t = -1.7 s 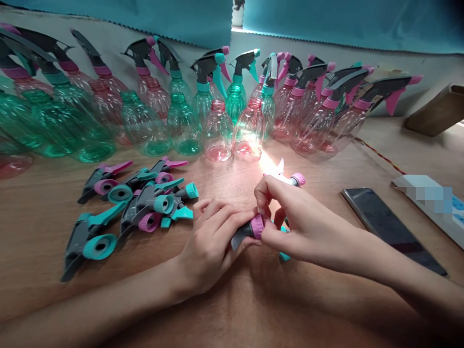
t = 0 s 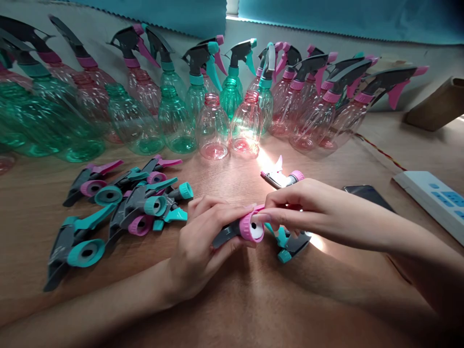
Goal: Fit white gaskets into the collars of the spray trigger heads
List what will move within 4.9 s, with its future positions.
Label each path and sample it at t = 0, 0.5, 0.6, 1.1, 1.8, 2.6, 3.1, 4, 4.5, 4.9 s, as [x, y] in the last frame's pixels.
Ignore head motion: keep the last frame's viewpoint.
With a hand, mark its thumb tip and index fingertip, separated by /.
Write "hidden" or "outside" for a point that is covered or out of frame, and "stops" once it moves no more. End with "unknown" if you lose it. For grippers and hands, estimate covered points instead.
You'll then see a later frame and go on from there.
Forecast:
pink and gray spray trigger head: [238, 228] [235, 223] [236, 225] [235, 225] [236, 225] [233, 230] [235, 228] [234, 225] [234, 226] [231, 220]
white ring gasket: [256, 228] [252, 220] [253, 223] [250, 224] [251, 224] [249, 225] [248, 226] [246, 223] [246, 223] [241, 220]
left hand: [248, 233]/[255, 211] [246, 228]/[251, 208] [246, 232]/[251, 209] [245, 232]/[250, 208] [247, 233]/[251, 209] [246, 232]/[253, 217] [244, 231]/[253, 212] [245, 230]/[252, 209] [244, 230]/[252, 210] [241, 225]/[246, 210]
right hand: [261, 221]/[285, 236] [270, 224]/[265, 227] [271, 225]/[264, 227] [272, 226]/[258, 222] [271, 227]/[257, 226] [256, 239]/[246, 230] [264, 226]/[256, 227] [269, 226]/[253, 232] [262, 221]/[259, 223] [270, 205]/[264, 198]

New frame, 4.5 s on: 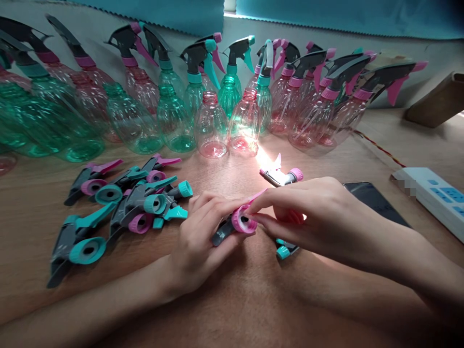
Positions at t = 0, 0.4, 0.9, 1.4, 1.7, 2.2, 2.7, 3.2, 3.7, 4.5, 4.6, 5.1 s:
pink and gray spray trigger head: [233, 223] [229, 217] [156, 194] [129, 193] stops
teal and gray spray trigger head: [288, 245] [288, 245] [288, 245] [288, 245] [293, 242] [289, 256] [256, 214] [254, 223] [253, 226] [253, 225] [254, 229] [254, 236]
white ring gasket: [244, 220] [239, 217] [167, 195] hidden hidden hidden hidden hidden hidden hidden hidden hidden
white ring gasket: hidden hidden hidden hidden hidden hidden [266, 201] [255, 204] [250, 207] [252, 218] [254, 223] hidden
left hand: [242, 227]/[250, 208] [240, 223]/[244, 207] [171, 200]/[164, 178] [136, 209]/[129, 177] [208, 234]/[211, 217] [280, 248]/[277, 222] [260, 222]/[247, 207] [253, 218]/[241, 212] [254, 220]/[254, 200] [243, 224]/[259, 205] [244, 227]/[259, 210] [241, 231]/[263, 217]
right hand: [260, 218]/[257, 219] [267, 202]/[261, 195] [264, 244]/[277, 219] [284, 226]/[284, 203] [296, 245]/[282, 212] [287, 253]/[280, 223] [257, 222]/[261, 202] [261, 224]/[247, 202] [262, 219]/[256, 196] [266, 224]/[271, 220] [266, 230]/[274, 223] [268, 244]/[274, 238]

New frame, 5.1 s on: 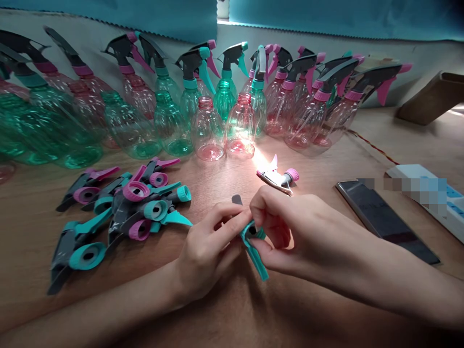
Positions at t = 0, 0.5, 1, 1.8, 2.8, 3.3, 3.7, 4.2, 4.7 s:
white ring gasket: hidden hidden hidden [257, 228] [250, 224] stops
left hand: [239, 232]/[259, 217] [239, 234]/[258, 221] [240, 235]/[259, 220] [242, 229]/[257, 211] [246, 225]/[255, 206] [245, 225]/[255, 207] [248, 227]/[256, 208] stops
right hand: [264, 244]/[269, 238] [266, 246]/[267, 242] [262, 238]/[258, 245] [272, 232]/[270, 232] [261, 228]/[274, 223] [256, 235]/[271, 223] [260, 235]/[270, 224] [261, 224]/[264, 216] [260, 228]/[262, 219]

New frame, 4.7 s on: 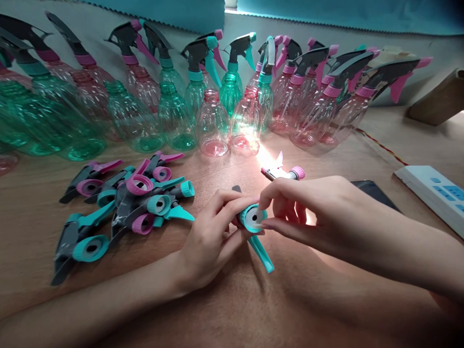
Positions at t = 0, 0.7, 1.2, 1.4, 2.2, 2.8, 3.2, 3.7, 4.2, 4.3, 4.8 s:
teal and gray spray trigger head: [252, 226] [251, 223] [251, 222] [251, 222] [251, 223] [251, 224] [251, 223] [249, 234] [137, 175] [121, 170] [147, 172]
white ring gasket: [254, 218] [250, 213] [251, 214] [251, 215] [250, 215] [252, 216] [250, 214] [248, 226] [119, 147] [109, 142] hidden
left hand: [251, 225]/[261, 207] [249, 219]/[259, 200] [246, 218]/[260, 200] [246, 218]/[259, 200] [245, 219]/[259, 203] [245, 219]/[261, 202] [245, 218]/[257, 203] [249, 231]/[258, 211] [142, 176]/[117, 139] [123, 158]/[110, 135] [172, 173]/[168, 157]
right hand: [266, 225]/[268, 216] [275, 221]/[264, 223] [272, 221]/[257, 215] [271, 220]/[251, 218] [266, 220]/[260, 214] [273, 224]/[258, 220] [271, 221]/[257, 214] [269, 238]/[262, 227] [258, 220]/[250, 194] [268, 204]/[264, 185] [293, 180]/[293, 173]

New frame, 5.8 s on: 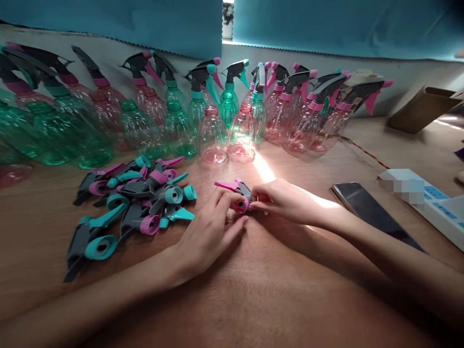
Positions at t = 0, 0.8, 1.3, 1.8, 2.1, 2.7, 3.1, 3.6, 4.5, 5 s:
pink and gray spray trigger head: [242, 194] [239, 204] [240, 210] [238, 215] [235, 220] [238, 213] [231, 205] [230, 210] [230, 215] hidden
left hand: [243, 216]/[247, 205] [239, 215]/[238, 206] [233, 214]/[241, 214] [236, 219]/[234, 219] [230, 222]/[230, 227] [233, 213]/[233, 221] [209, 185]/[217, 191] [216, 195]/[229, 204] [222, 206]/[230, 206] unknown
right hand: [249, 207]/[257, 210] [239, 213]/[245, 218] [239, 219]/[243, 223] [237, 221]/[242, 224] [237, 224]/[242, 226] [238, 215]/[241, 220] [235, 214]/[241, 221] [235, 221]/[249, 221] [240, 207]/[240, 213] [237, 210]/[237, 214]

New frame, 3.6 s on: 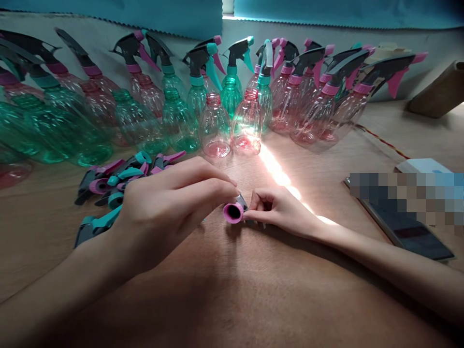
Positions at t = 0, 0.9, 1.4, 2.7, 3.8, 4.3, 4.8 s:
pink and gray spray trigger head: [236, 208] [237, 215] hidden [229, 217] [235, 215] [235, 215] [232, 211]
white ring gasket: hidden [239, 203] [240, 206] [242, 196] [247, 184] [247, 185] [245, 189]
left hand: [222, 195]/[237, 205] [228, 206]/[237, 205] unknown
right hand: [242, 219]/[257, 219] [248, 206]/[247, 211] [244, 208]/[243, 211] [247, 198]/[248, 205] [250, 184]/[255, 196] [250, 185]/[255, 197] [249, 190]/[252, 200]

